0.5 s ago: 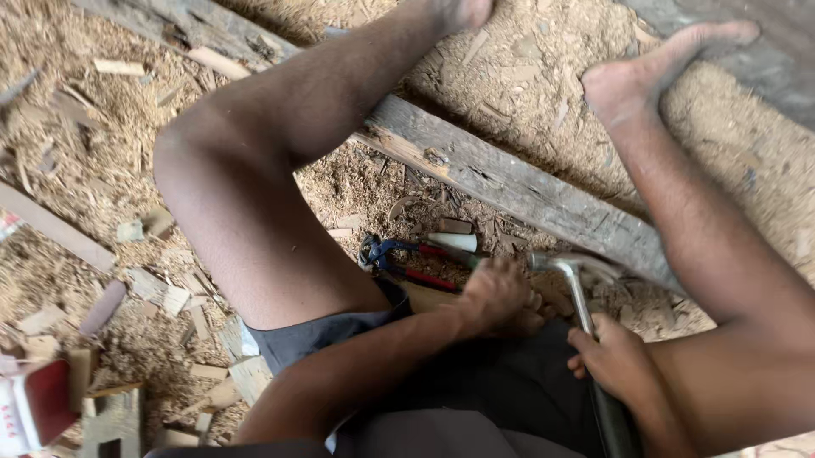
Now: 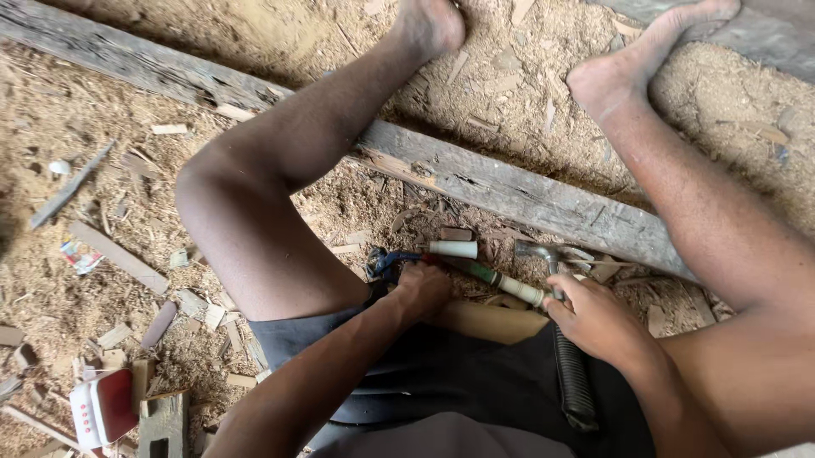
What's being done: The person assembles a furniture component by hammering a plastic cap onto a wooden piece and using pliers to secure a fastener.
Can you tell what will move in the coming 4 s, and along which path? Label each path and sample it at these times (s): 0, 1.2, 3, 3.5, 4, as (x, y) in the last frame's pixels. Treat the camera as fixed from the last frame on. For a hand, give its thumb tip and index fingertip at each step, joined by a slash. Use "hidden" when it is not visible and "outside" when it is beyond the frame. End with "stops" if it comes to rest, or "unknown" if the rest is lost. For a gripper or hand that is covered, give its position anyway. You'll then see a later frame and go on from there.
claw hammer with black grip: (564, 331) (543, 319) stops
pliers with red handles and blue head: (410, 260) (421, 262) hidden (444, 172) (425, 164)
left hand: (438, 299)/(445, 292) (391, 259)/(396, 245) unknown
right hand: (545, 300)/(551, 279) (567, 273)/(567, 259) unknown

